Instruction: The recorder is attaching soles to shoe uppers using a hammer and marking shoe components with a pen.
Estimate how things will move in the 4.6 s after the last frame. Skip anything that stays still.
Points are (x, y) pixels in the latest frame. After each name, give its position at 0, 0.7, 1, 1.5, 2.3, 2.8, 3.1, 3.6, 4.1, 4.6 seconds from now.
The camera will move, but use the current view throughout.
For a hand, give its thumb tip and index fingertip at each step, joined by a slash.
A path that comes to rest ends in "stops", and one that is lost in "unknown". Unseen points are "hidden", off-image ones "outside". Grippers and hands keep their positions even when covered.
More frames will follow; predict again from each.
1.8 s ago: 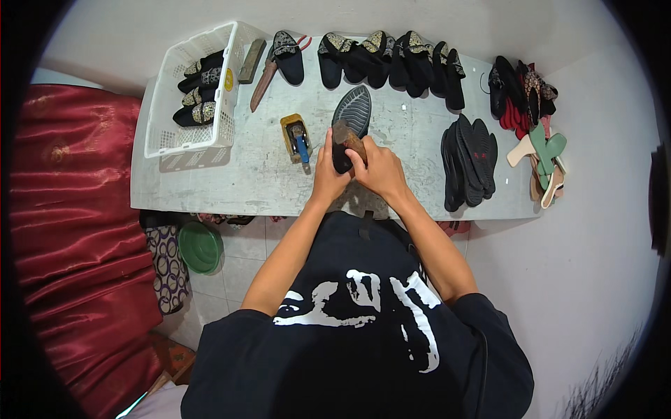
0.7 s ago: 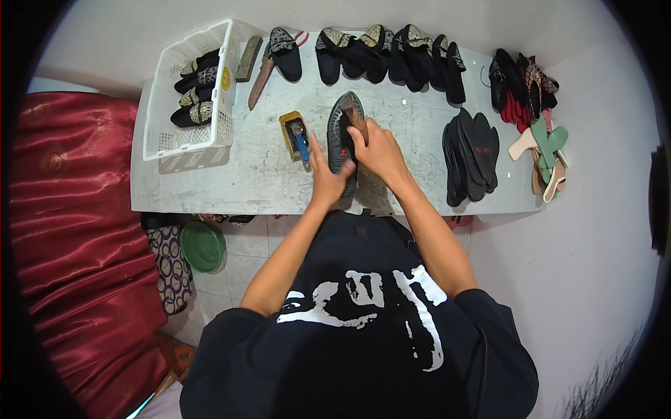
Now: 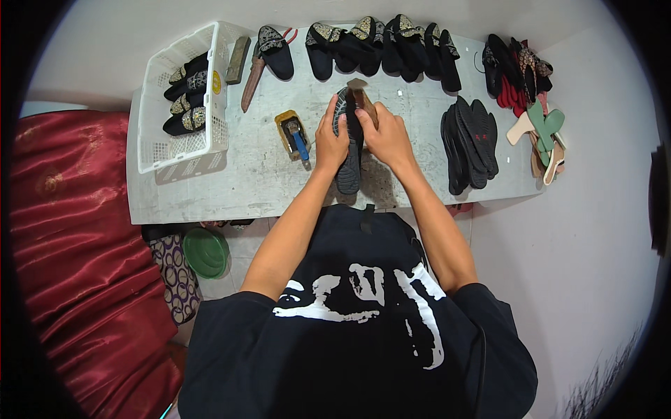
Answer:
wooden-handled hammer: (366, 106) (388, 118) (379, 134) (379, 155) (376, 154) (378, 166) (365, 168) (366, 155) (367, 151) (366, 146)
black loafer with gold embroidery: (348, 141) (349, 141) (348, 142) (348, 141) (350, 114) (349, 112) (347, 110) (351, 111) (345, 111) (348, 107)
left hand: (343, 116)/(335, 95) (344, 116)/(336, 99) (345, 115)/(350, 98) (353, 112)/(351, 97) (354, 83)/(352, 70) (356, 81)/(353, 68) (355, 82)/(352, 68) (354, 81)/(350, 69) (336, 97)/(318, 68) (365, 141)/(320, 101)
right hand: (361, 113)/(371, 122) (379, 127)/(380, 138) (374, 144)/(376, 145) (370, 164)/(374, 161) (368, 165)/(377, 167) (370, 179)/(384, 180) (364, 179)/(378, 176) (361, 168)/(372, 165) (361, 162)/(372, 162) (361, 154)/(372, 157)

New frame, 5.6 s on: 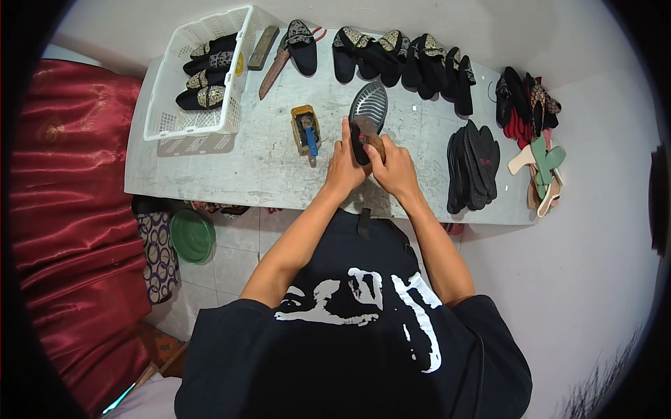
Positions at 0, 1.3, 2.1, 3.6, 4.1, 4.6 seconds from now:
wooden-handled hammer: (372, 138) (380, 113) (398, 106) (374, 178) (376, 194) (371, 196)
black loafer with gold embroidery: (366, 120) (364, 140) stops
left hand: (373, 159)/(340, 118) (378, 129)/(356, 92) (382, 132)/(362, 91) (368, 113)/(369, 99) stops
right hand: (367, 148)/(378, 150) (374, 125)/(385, 132) (388, 113)/(390, 122) (365, 185)/(376, 189) (363, 200)/(376, 206) (368, 206)/(378, 209)

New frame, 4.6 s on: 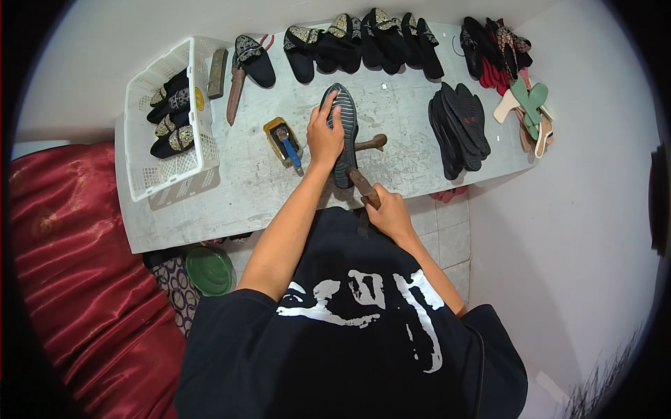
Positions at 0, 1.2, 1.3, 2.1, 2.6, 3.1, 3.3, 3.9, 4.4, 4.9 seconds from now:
wooden-handled hammer: (366, 189) (360, 175) (358, 170) (370, 128) (375, 136) (368, 125) (363, 115) (363, 150) (368, 158) (362, 144)
black loafer with gold embroidery: (344, 135) (340, 108) (339, 107) (338, 109) (339, 120) (344, 133) stops
left hand: (338, 108)/(335, 93) (336, 79)/(333, 68) (335, 79)/(333, 68) (334, 80)/(330, 69) (330, 90)/(326, 78) (329, 103)/(329, 92) (323, 105)/(329, 95) (318, 109)/(330, 96) (336, 145)/(332, 95) (348, 160)/(334, 95)
right hand: (365, 200)/(376, 200) (371, 183)/(372, 174) (369, 180)/(371, 173) (371, 145)/(372, 140) (369, 150)/(370, 140) (369, 144)/(371, 138) (365, 133)/(369, 127) (365, 167)/(369, 157) (370, 176)/(373, 171) (364, 162)/(366, 153)

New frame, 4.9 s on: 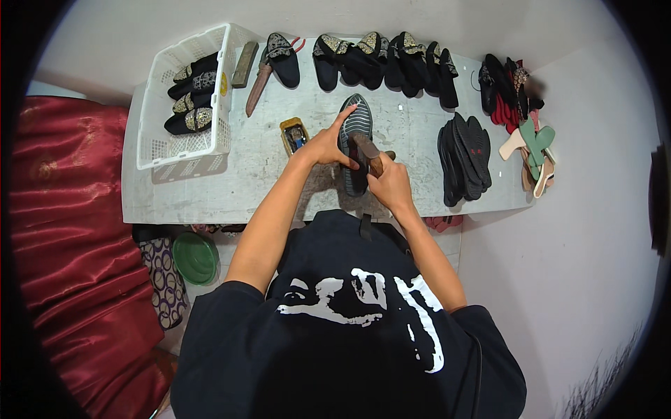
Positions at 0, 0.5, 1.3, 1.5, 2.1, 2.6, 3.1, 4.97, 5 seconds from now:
wooden-handled hammer: (371, 156) (370, 128) (368, 142) (360, 154) (371, 165) (378, 173) (366, 171) (414, 170) (414, 170)
black loafer with gold embroidery: (354, 145) (352, 146) (353, 146) (352, 145) (350, 146) (349, 143) (350, 130) (325, 136) (325, 136)
left hand: (354, 170)/(353, 106) (354, 170)/(352, 105) (354, 170)/(348, 102) (353, 169)/(348, 100) (353, 168)/(347, 101) (358, 137)/(349, 100) (358, 121)/(352, 87) (406, 183)/(403, 174) (406, 183)/(402, 173)
right hand: (370, 174)/(374, 165) (372, 149)/(374, 137) (368, 157)/(371, 147) (365, 171)/(368, 161) (373, 183)/(376, 173) (376, 190)/(380, 182) (368, 189)/(373, 179) (409, 192)/(412, 168) (410, 191)/(412, 168)

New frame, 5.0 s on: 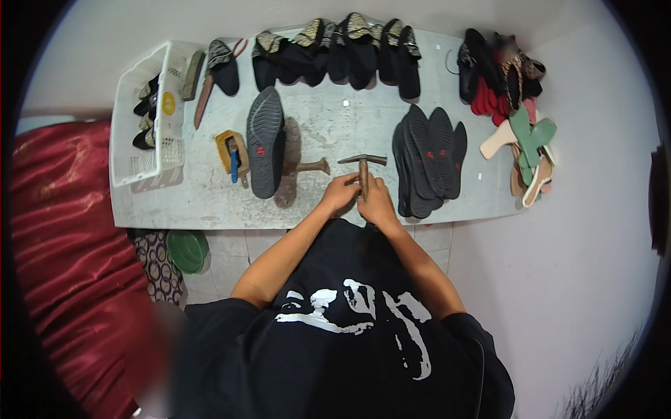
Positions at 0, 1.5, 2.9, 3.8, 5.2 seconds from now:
black loafer with gold embroidery: (265, 142) (281, 140) (223, 170) (149, 148) (142, 142)
left hand: (359, 187)/(359, 174) (277, 189)/(265, 186) (181, 208)/(174, 195) (121, 151)/(129, 151) (146, 163)/(144, 168)
right hand: (362, 196)/(365, 170) (286, 92)/(288, 84) (262, 123)/(257, 108) (160, 141)/(157, 132) (132, 119)/(128, 114)

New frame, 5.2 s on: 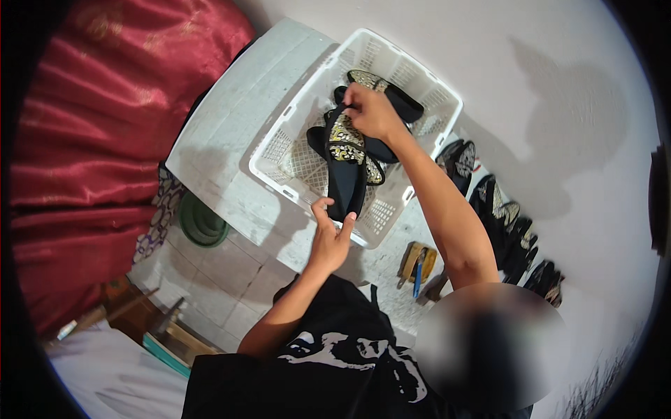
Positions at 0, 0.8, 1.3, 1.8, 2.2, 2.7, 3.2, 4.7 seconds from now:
black loafer with gold embroidery: (346, 162) (326, 187) (323, 185) (327, 182) stops
left hand: (353, 213)/(329, 200) (361, 209)/(353, 209) (361, 207)/(345, 206) (347, 205)/(338, 200) (340, 231)/(342, 213) (408, 296)/(416, 290) (436, 289)/(439, 277) (433, 191)/(423, 180)
right hand: (349, 111)/(352, 101) (296, 166)/(291, 166) (294, 164)/(290, 160) (332, 163)/(320, 151) (398, 225)/(396, 215) (434, 314)/(438, 309) (444, 305)/(452, 299) (441, 213)/(445, 200)

